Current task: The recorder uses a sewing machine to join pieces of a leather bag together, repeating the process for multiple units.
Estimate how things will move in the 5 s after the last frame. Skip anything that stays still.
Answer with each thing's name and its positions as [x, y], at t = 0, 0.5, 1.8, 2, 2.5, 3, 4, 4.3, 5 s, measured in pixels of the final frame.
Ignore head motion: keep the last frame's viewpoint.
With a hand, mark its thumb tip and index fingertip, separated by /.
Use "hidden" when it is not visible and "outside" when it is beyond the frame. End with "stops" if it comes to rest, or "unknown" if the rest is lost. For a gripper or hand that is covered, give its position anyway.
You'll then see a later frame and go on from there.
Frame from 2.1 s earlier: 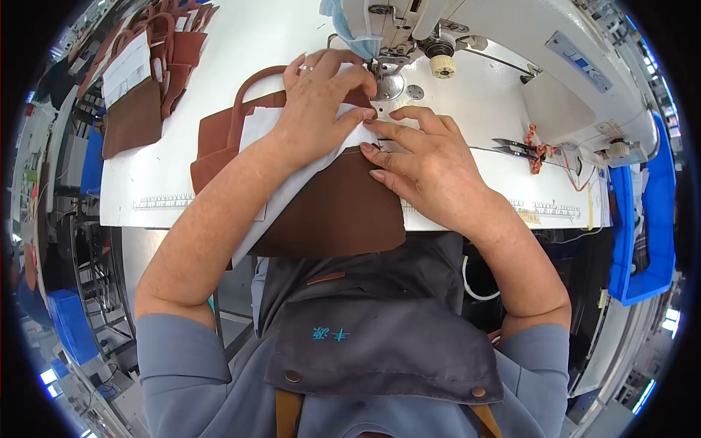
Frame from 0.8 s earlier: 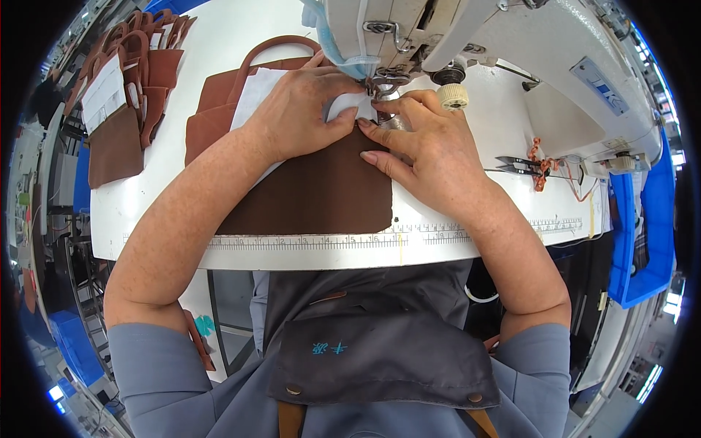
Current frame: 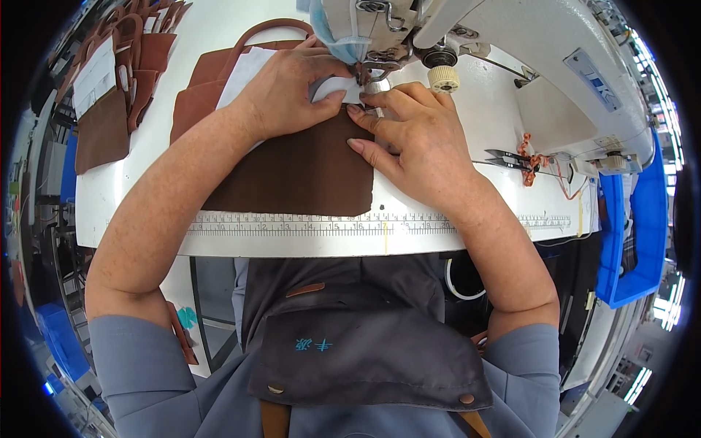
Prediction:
brown leather bag panel with handles and lining: [279, 129] [284, 128] [290, 66] [289, 58] [255, 83] [245, 211] [218, 236] [253, 236] [115, 315]
left hand: [335, 96]/[348, 70] [338, 137]/[350, 114] [325, 67]/[334, 49] [323, 65]/[334, 44] [307, 85]/[320, 52] [216, 134]/[199, 84] [208, 108]/[184, 76] [184, 123]/[183, 111] [101, 344]/[102, 332]
right hand: [358, 143]/[358, 114] [368, 139]/[370, 112] [375, 124]/[371, 101] [375, 124]/[372, 100] [381, 116]/[375, 95] [342, 184]/[328, 154] [330, 215]/[309, 181] [370, 179]/[343, 161] [376, 174]/[383, 178]

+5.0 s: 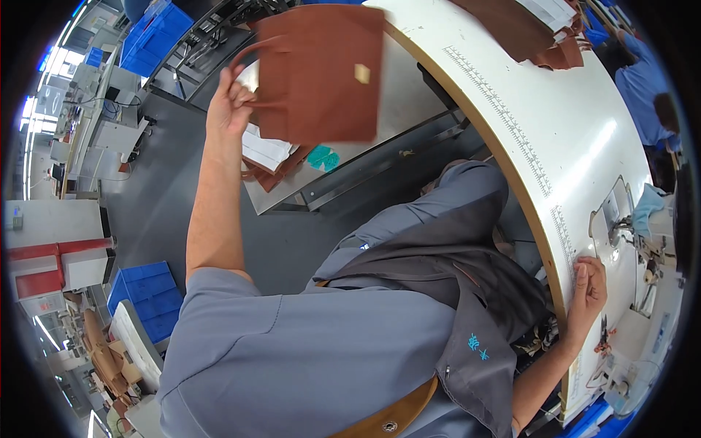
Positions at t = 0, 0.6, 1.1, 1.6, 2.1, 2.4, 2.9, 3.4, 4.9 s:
brown leather bag panel with handles and lining: [315, 77] [257, 134] [284, 137] [464, 178] stops
brown leather bag panel with handles and lining: [524, 22] [524, 22] [516, 5] outside outside outside outside [548, 205] [567, 284]
left hand: [224, 70]/[240, 66] [220, 163]/[211, 160] [522, 10]/outside [545, 30]/outside outside outside unknown
right hand: [583, 267]/[578, 271] [574, 263]/[572, 269] [566, 269]/[570, 269] [564, 266]/[569, 266] [566, 236]/[574, 227] [519, 94]/[533, 57] [512, 60]/[525, 39] [632, 232]/[600, 207] [593, 280]/[602, 269]

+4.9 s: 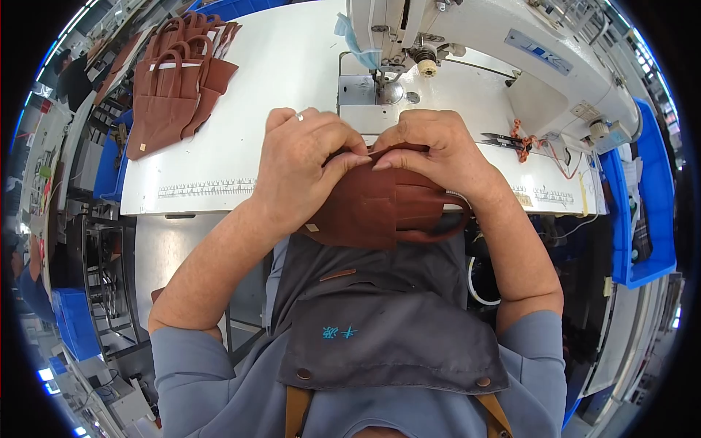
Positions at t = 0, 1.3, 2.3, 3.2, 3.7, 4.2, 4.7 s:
brown leather bag panel with handles and lining: [375, 197] [378, 216] [369, 217] [364, 199] [378, 191] [377, 178] [376, 175]
left hand: [358, 156]/[354, 152] [366, 209]/[375, 194] [359, 199]/[352, 191] [357, 150]/[356, 138] [360, 102]/[359, 98] [368, 91]/[359, 85] [369, 89]/[360, 77]
right hand: [379, 167]/[376, 146] [402, 221]/[413, 198] [397, 197]/[416, 196] [386, 158]/[391, 140] [400, 114]/[391, 112] [400, 108]/[394, 103] [398, 105]/[396, 100]

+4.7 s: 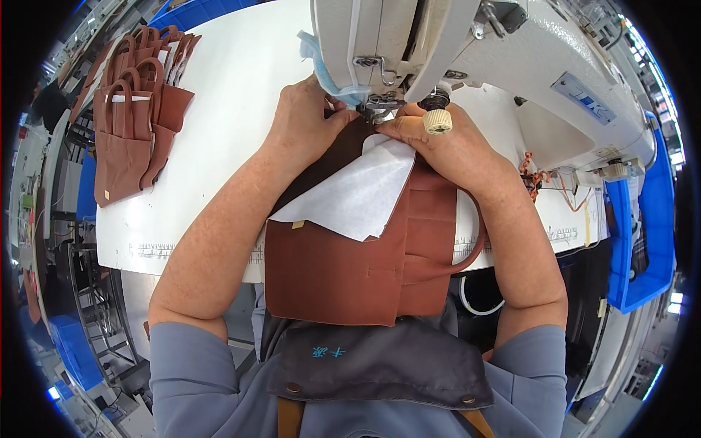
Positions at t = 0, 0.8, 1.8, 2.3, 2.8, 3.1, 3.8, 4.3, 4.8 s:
brown leather bag panel with handles and lining: [361, 224] [348, 220] [291, 153] [291, 155] [288, 138] [291, 138] [290, 132] [288, 118] [289, 118]
left hand: [351, 114]/[340, 98] [349, 127]/[340, 108] [332, 157]/[339, 113] [346, 165]/[357, 148] [336, 152]/[356, 134] [334, 133]/[355, 128] [349, 140]/[354, 135] [349, 123]/[355, 120] [349, 130]/[355, 125]
right hand: [389, 139]/[386, 130] [393, 127]/[397, 125] [374, 179]/[380, 153] [379, 177]/[380, 146] [375, 170]/[382, 141] [372, 157]/[375, 136] [386, 150]/[383, 142] [394, 132]/[399, 123] [440, 81]/[416, 100]

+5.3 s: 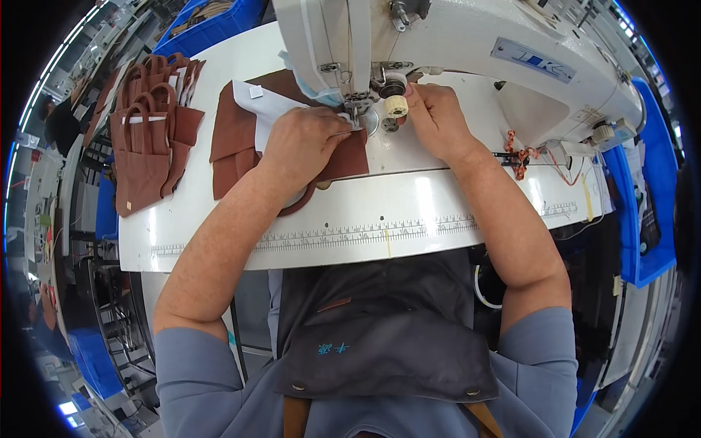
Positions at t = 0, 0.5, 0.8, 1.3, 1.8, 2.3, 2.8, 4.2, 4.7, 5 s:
brown leather bag panel with handles and lining: [285, 137] [290, 234] [267, 221] [289, 211] [292, 219] [293, 244] [301, 245] [324, 293] [318, 315] [316, 317]
left hand: [344, 136]/[345, 130] [254, 186]/[253, 187] [185, 206]/[190, 207] [276, 264]/[232, 222] [242, 193]/[229, 194] [357, 243]/[331, 199] [302, 212]/[299, 197] [279, 265]/[286, 250] [279, 290]/[288, 278] [277, 291]/[284, 279]
right hand: [399, 85]/[394, 113] [382, 117]/[387, 130] [335, 197]/[321, 194] [336, 165]/[337, 157] [331, 180]/[334, 187] [334, 177]/[330, 195] [332, 189]/[332, 197] [332, 268]/[345, 261] [329, 292]/[355, 285] [326, 289]/[357, 281]

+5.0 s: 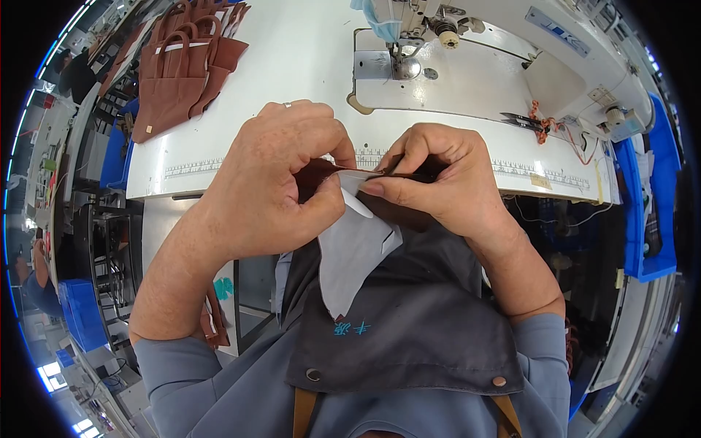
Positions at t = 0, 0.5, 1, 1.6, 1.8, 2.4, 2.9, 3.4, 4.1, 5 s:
brown leather bag panel with handles and lining: [356, 219] [345, 214] [315, 147] [331, 137] [330, 137] [333, 129] [335, 102] [335, 101] [335, 99] [332, 71]
left hand: [319, 184]/[329, 170] [303, 165]/[304, 162] [363, 83]/[363, 84] [387, 89]/[384, 84] [384, 101]/[385, 95] [370, 98]/[385, 85] [385, 71]/[386, 59] [385, 70]/[384, 60] [383, 69]/[383, 56] [374, 80]/[385, 62]
right hand: [370, 189]/[402, 185] [350, 176]/[372, 162] [370, 126]/[370, 116] [398, 141]/[391, 120] [400, 143]/[392, 121] [400, 135]/[392, 112] [399, 109]/[396, 89] [400, 108]/[398, 88] [402, 104]/[403, 86] [404, 97]/[407, 75]

